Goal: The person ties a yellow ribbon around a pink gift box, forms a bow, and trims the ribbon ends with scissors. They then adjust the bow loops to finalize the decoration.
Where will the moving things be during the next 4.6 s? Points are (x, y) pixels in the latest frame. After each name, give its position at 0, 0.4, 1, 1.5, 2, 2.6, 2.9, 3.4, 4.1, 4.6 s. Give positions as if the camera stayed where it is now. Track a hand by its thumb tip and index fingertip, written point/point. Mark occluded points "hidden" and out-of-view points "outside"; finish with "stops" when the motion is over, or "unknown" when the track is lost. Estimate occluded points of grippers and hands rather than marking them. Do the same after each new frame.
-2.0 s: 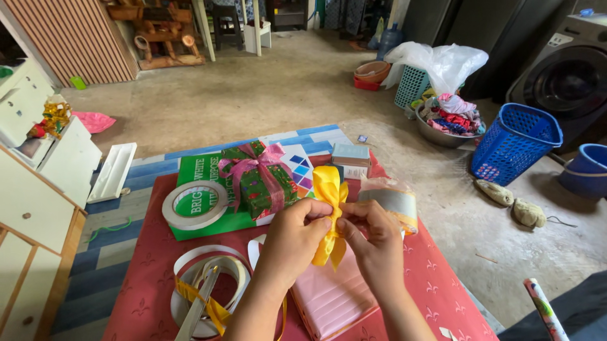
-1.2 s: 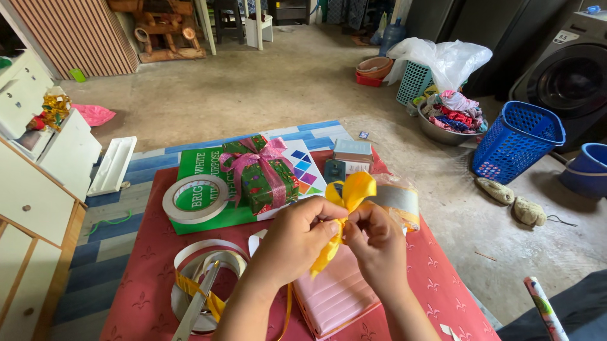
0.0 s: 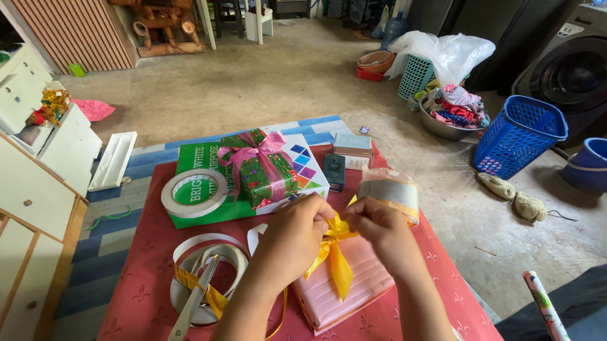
yellow ribbon bow: (335, 237) (337, 237) (330, 240) (316, 222) (322, 229) (322, 229) (318, 226) (315, 221) (320, 223) (319, 225)
left hand: (322, 219)/(327, 213) (335, 220)/(332, 216) (317, 233)/(314, 235) (309, 242)/(309, 241) (315, 226)/(312, 227) (311, 230)/(309, 230) (309, 229)/(310, 227) (311, 231)/(308, 227) (287, 230)/(294, 233) (307, 233)/(304, 222)
right hand: (349, 219)/(344, 218) (343, 218)/(341, 223) (335, 242)/(340, 236) (323, 235)/(329, 234) (327, 232)/(330, 220) (328, 226)/(332, 221) (323, 226)/(329, 222) (320, 232)/(324, 227) (336, 228)/(333, 223) (330, 232)/(331, 228)

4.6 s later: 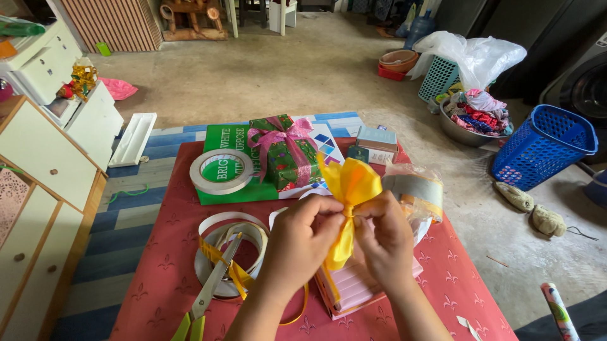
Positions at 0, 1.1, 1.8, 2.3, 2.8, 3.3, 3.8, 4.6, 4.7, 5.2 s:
yellow ribbon bow: (348, 210) (351, 216) (347, 209) (351, 217) (346, 216) (343, 227) (350, 207) (347, 213) (346, 210) (342, 208)
left hand: (337, 216)/(335, 206) (343, 219)/(340, 213) (338, 213)/(334, 208) (345, 220)/(343, 217) (337, 217)/(334, 211) (335, 221)/(332, 217) (344, 216)/(339, 205) (339, 216)/(335, 209) stops
right hand: (356, 220)/(359, 215) (358, 221)/(357, 208) (361, 214)/(356, 204) (362, 212)/(355, 212) (373, 209)/(370, 208) (349, 224)/(350, 220) (357, 214)/(363, 213) (360, 210)/(359, 210) (358, 210)/(358, 209) (381, 202)/(375, 205)

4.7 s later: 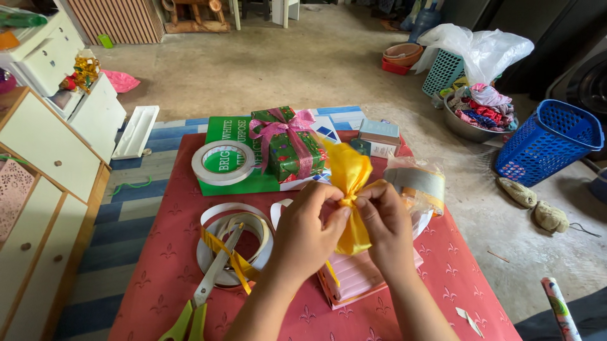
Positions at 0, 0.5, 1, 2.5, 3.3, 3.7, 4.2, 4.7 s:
yellow ribbon bow: (348, 201) (345, 199) (343, 198) (368, 239) (356, 257) stops
green-handled scissors: (202, 293) (202, 293) (202, 293) (202, 293) (202, 293) (222, 262) (162, 340) outside
thin yellow ribbon strip: (303, 295) (303, 295) (303, 295) hidden outside (278, 315) (248, 313) (242, 320)
left hand: (344, 208)/(336, 197) (331, 199)/(337, 202) (333, 207)/(338, 205) (360, 240)/(356, 237) (285, 249)/(286, 246) (237, 270)/(218, 253) (170, 316)/(172, 308) outside/(288, 336)
right hand: (361, 201)/(361, 200) (384, 193)/(378, 196) (351, 206)/(358, 205) (377, 243)/(379, 241) (319, 325)/(323, 327) outside (303, 309)/(303, 306) (308, 312)/(307, 304)

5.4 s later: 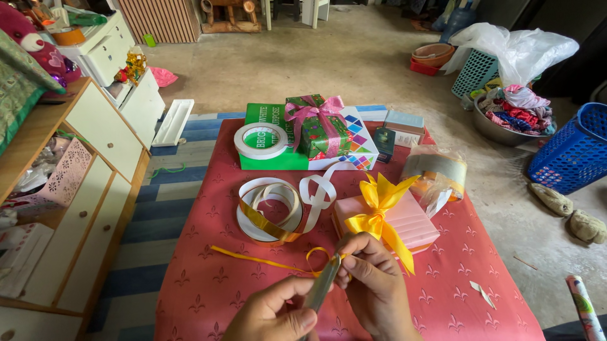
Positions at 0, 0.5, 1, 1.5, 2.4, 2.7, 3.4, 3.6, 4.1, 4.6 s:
yellow ribbon bow: (378, 214) (378, 214) (378, 214) (378, 214) (382, 211) (384, 208) stops
green-handled scissors: (316, 296) (317, 295) (322, 296) (340, 296) (342, 266) (341, 268) (346, 260) (345, 260) (343, 267) (343, 271)
thin yellow ribbon strip: (280, 265) (281, 268) (283, 268) (285, 270) (251, 257) (245, 253) (243, 250) (242, 248) (250, 255) (250, 254)
left hand: (313, 317)/(326, 290) (312, 316)/(328, 284) (318, 318)/(339, 290) (335, 319)/(349, 279) (358, 245)/(365, 254) (358, 239)/(364, 247) (366, 232)/(373, 205) (368, 234)/(377, 208) (370, 235)/(381, 214) (370, 234)/(380, 215)
right hand: (351, 260)/(346, 256) (350, 260)/(347, 258) (353, 261)/(351, 257) (380, 263)/(369, 245) (383, 222)/(376, 208) (386, 222)/(382, 201) (396, 212)/(390, 201) (388, 213)/(391, 208) (398, 207)/(397, 203) (390, 214)/(387, 205)

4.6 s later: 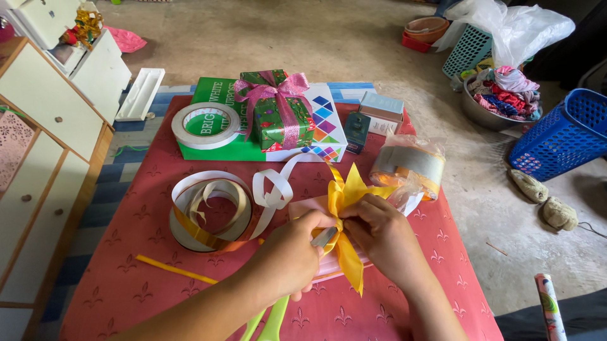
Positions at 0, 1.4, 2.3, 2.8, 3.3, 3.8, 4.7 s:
yellow ribbon bow: (340, 223) (344, 206) (348, 233) (339, 255) (339, 250) (352, 243) (324, 229)
green-handled scissors: (280, 297) (183, 217) stops
thin yellow ribbon strip: (177, 270) (193, 277) (204, 273) (194, 273) (256, 280) (287, 283) (224, 297)
left hand: (320, 250)/(335, 226) (349, 221)/(326, 208) (346, 247)/(338, 223) (300, 237)/(299, 213) (279, 247)/(287, 244) (264, 239)/(270, 245) (279, 218)/(282, 211)
right hand: (346, 225)/(343, 214) (362, 189)/(359, 190) (361, 254)/(368, 229) (356, 241)/(352, 243) (361, 238)/(360, 243) (370, 230)/(370, 233) (361, 248)/(367, 248)

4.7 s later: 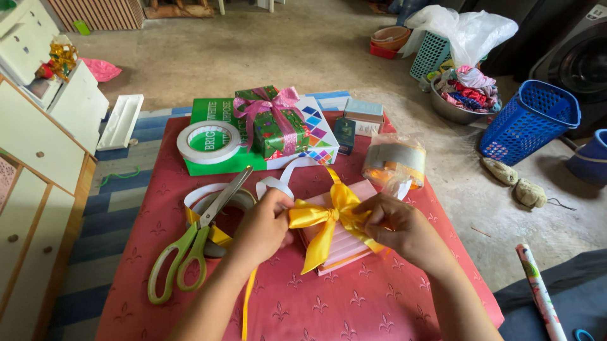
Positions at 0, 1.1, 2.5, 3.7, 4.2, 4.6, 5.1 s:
yellow ribbon bow: (334, 215) (353, 226) (353, 215) (337, 200) (360, 215) (370, 217) (358, 218)
thin yellow ribbon strip: (249, 292) (331, 319) (333, 291) (303, 285) (338, 301) (342, 305) (351, 316)
left hand: (290, 213)/(291, 208) (320, 201)/(324, 204) (340, 198)/(325, 205) (319, 175)/(333, 176) (351, 191)/(350, 195) (369, 192)/(370, 196) (351, 198)/(352, 199)
right hand: (367, 229)/(373, 228) (356, 231)/(362, 228) (391, 198)/(377, 195) (370, 257)/(330, 230) (375, 248)/(370, 259) (374, 259)/(367, 267) (382, 284)/(367, 266)

